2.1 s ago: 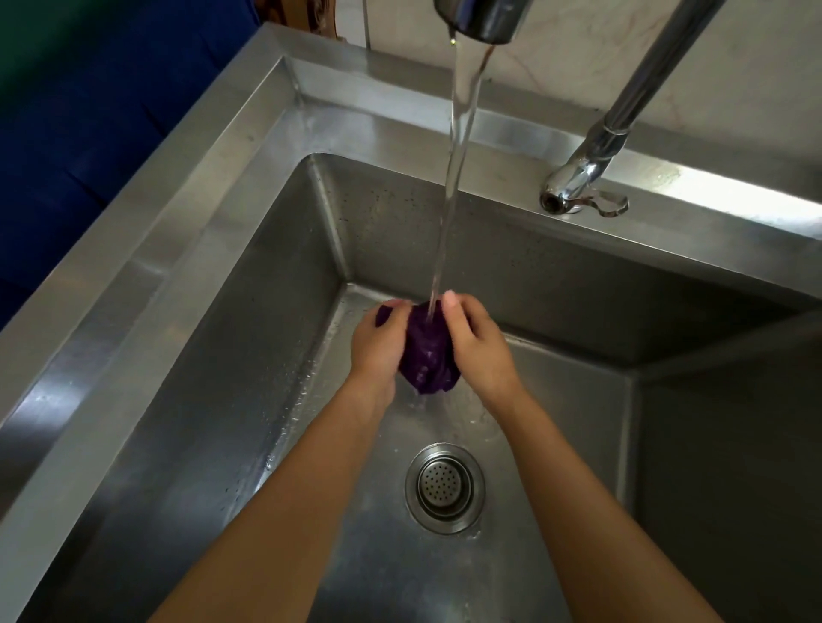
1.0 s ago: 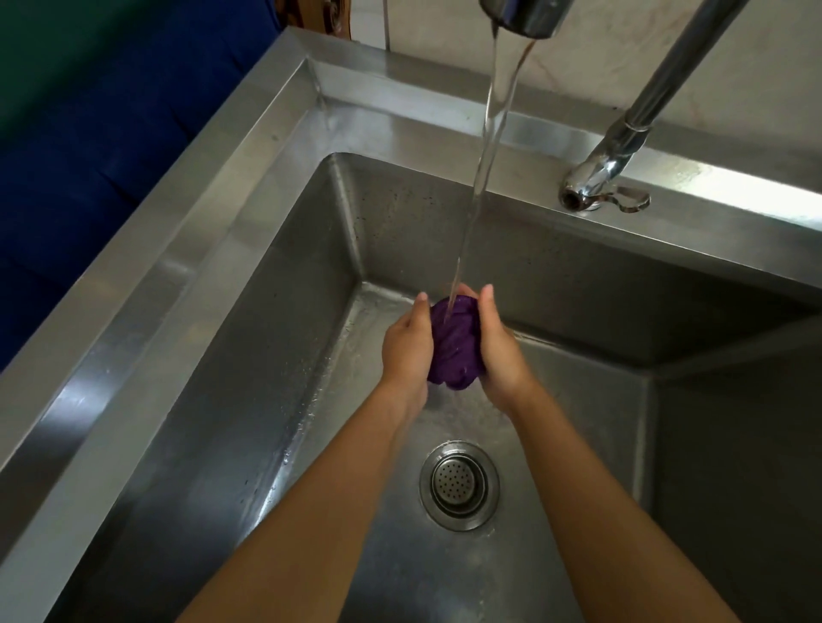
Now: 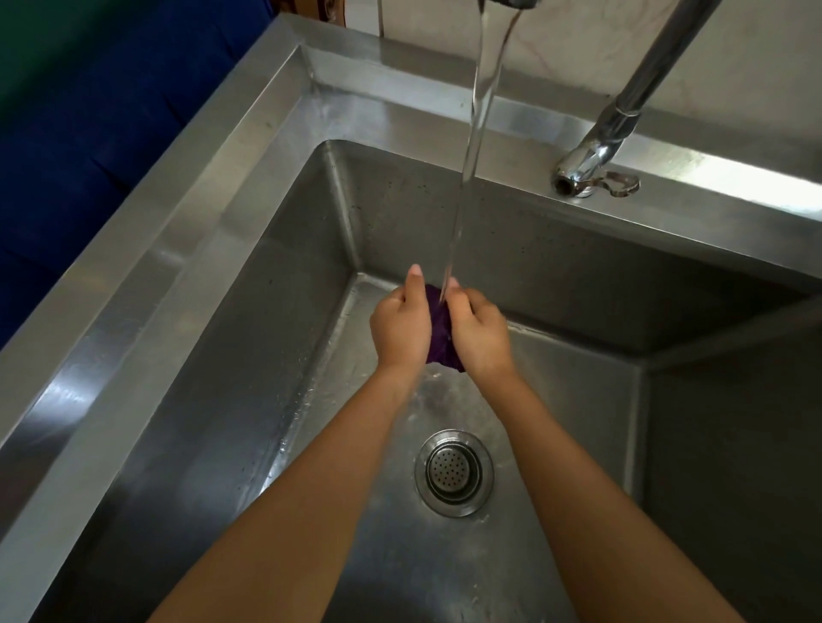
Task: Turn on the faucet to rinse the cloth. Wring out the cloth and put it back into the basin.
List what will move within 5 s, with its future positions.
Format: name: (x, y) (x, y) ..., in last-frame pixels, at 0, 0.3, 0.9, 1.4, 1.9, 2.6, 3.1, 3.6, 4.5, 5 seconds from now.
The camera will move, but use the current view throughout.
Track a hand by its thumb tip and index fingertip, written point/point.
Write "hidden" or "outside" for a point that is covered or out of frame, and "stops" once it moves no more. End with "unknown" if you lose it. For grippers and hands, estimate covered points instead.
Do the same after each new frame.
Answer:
purple cloth: (441, 330) (432, 332) (429, 329) (423, 321) (444, 313) (457, 313) (451, 317) (459, 318) (454, 323) (443, 324)
chrome faucet lever handle: (618, 184) (618, 184) (618, 184) (618, 184) (618, 184) (615, 184) hidden hidden (612, 199) (612, 199)
left hand: (412, 266)/(430, 310) (420, 282)/(434, 298) (407, 261)/(425, 293) (402, 263)/(422, 297) (431, 252)/(442, 277) (453, 246)/(469, 282) (443, 254)/(462, 288) (456, 261)/(470, 285) (449, 276)/(452, 275) (409, 248)/(438, 288)
right hand: (453, 279)/(439, 311) (427, 299)/(436, 288) (436, 283)/(437, 297) (435, 266)/(433, 282) (480, 254)/(442, 284) (626, 129)/(587, 169) (583, 155)/(585, 178) (598, 169)/(583, 177) (473, 273)/(468, 263) (444, 294)/(446, 274)

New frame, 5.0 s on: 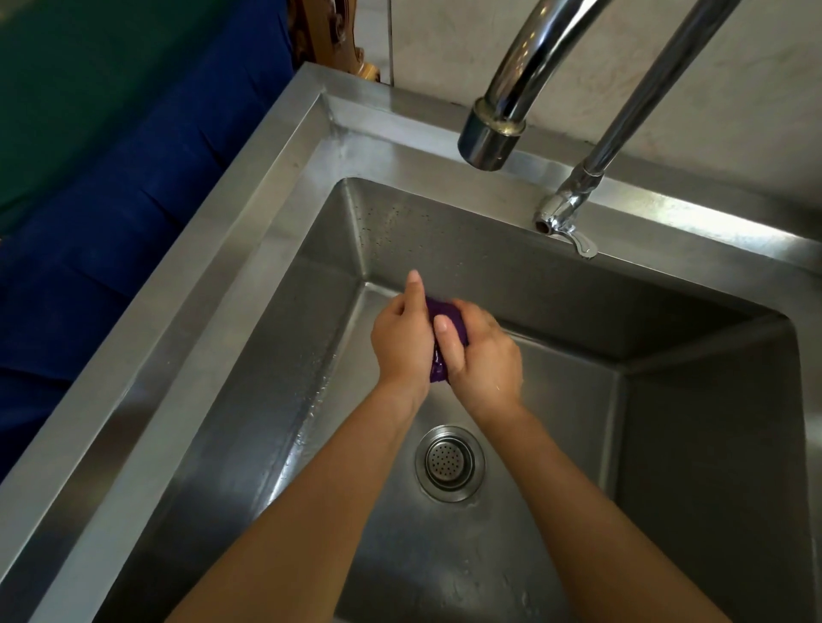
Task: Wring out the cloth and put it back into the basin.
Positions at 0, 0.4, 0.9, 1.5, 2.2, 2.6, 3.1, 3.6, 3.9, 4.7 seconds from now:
purple cloth: (442, 339) (433, 348) (437, 325) (432, 325) (421, 332) (422, 328) (421, 344) (421, 336) (427, 335) (430, 342)
left hand: (414, 274)/(437, 309) (404, 285)/(424, 318) (410, 280)/(425, 294) (402, 277)/(429, 310) (406, 304)/(416, 315) (418, 308)/(423, 323) (396, 299)/(417, 332) (395, 262)/(403, 317) (413, 249)/(411, 309) (421, 267)/(428, 314)
right hand: (443, 317)/(445, 295) (442, 296)/(437, 323) (424, 336)/(436, 287) (444, 281)/(437, 311) (406, 333)/(406, 280) (392, 323)/(399, 296) (434, 305)/(429, 338) (441, 294)/(430, 333) (441, 297)/(435, 332) (438, 271)/(424, 306)

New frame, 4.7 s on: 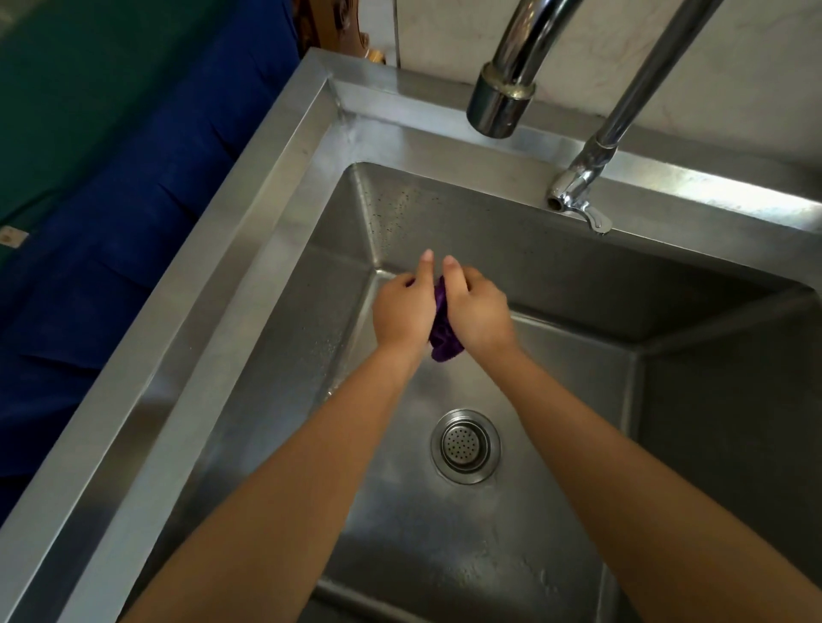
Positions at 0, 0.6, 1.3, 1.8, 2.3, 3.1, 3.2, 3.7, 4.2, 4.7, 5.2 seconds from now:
purple cloth: (443, 324) (460, 313) (465, 320) (466, 330) (460, 300) (445, 309) (438, 310) (422, 339) (427, 344) (446, 328) (431, 339)
left hand: (432, 249)/(440, 296) (428, 247)/(443, 294) (456, 277)/(454, 271) (448, 350)/(442, 309) (424, 291)/(444, 292) (447, 267)/(468, 267) (464, 292)/(466, 278) (433, 264)/(467, 307) (436, 296)/(449, 312) (427, 259)/(441, 323) (449, 292)/(455, 312)
right hand: (449, 253)/(436, 288) (465, 240)/(474, 291) (485, 288)/(473, 287) (551, 236)/(538, 254) (505, 275)/(508, 269) (471, 305)/(443, 285) (452, 327)/(427, 306) (439, 269)/(453, 280) (417, 278)/(432, 285) (451, 262)/(463, 302) (425, 289)/(426, 280)

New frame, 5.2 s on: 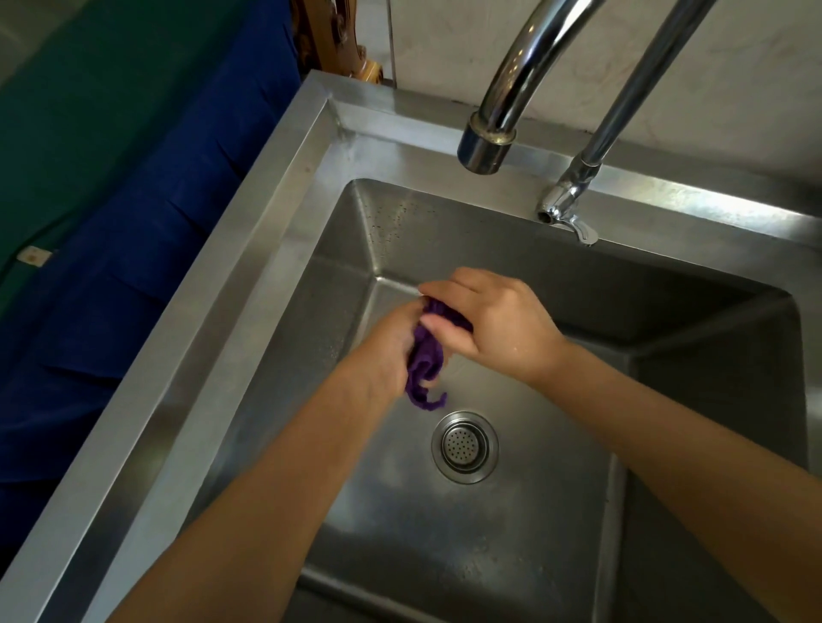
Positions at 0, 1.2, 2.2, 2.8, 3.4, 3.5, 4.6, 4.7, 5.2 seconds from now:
purple cloth: (429, 347) (471, 321) (508, 369) (722, 454) hidden hidden hidden hidden hidden
left hand: (445, 302)/(450, 322) (462, 248)/(461, 315) (482, 303)/(503, 296) outside unknown
right hand: (422, 301)/(424, 291) (492, 266)/(487, 302) (537, 388)/(533, 351) outside unknown

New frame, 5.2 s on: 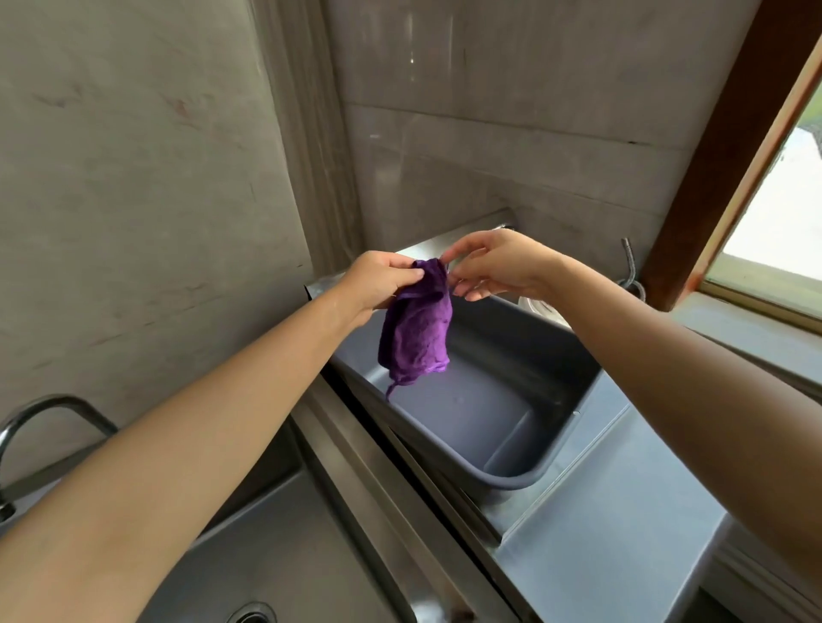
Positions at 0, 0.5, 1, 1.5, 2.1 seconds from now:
purple cloth: (417, 324) (431, 317) (435, 331) (435, 328) (422, 382)
left hand: (423, 277)/(432, 272) (400, 274)/(417, 266) (408, 309)/(416, 299) (422, 298)/(420, 297) (384, 363)/(382, 371)
right hand: (456, 276)/(444, 267) (475, 280)/(469, 280) (474, 290)/(467, 291) (477, 279)/(467, 285) (420, 329)/(427, 330)

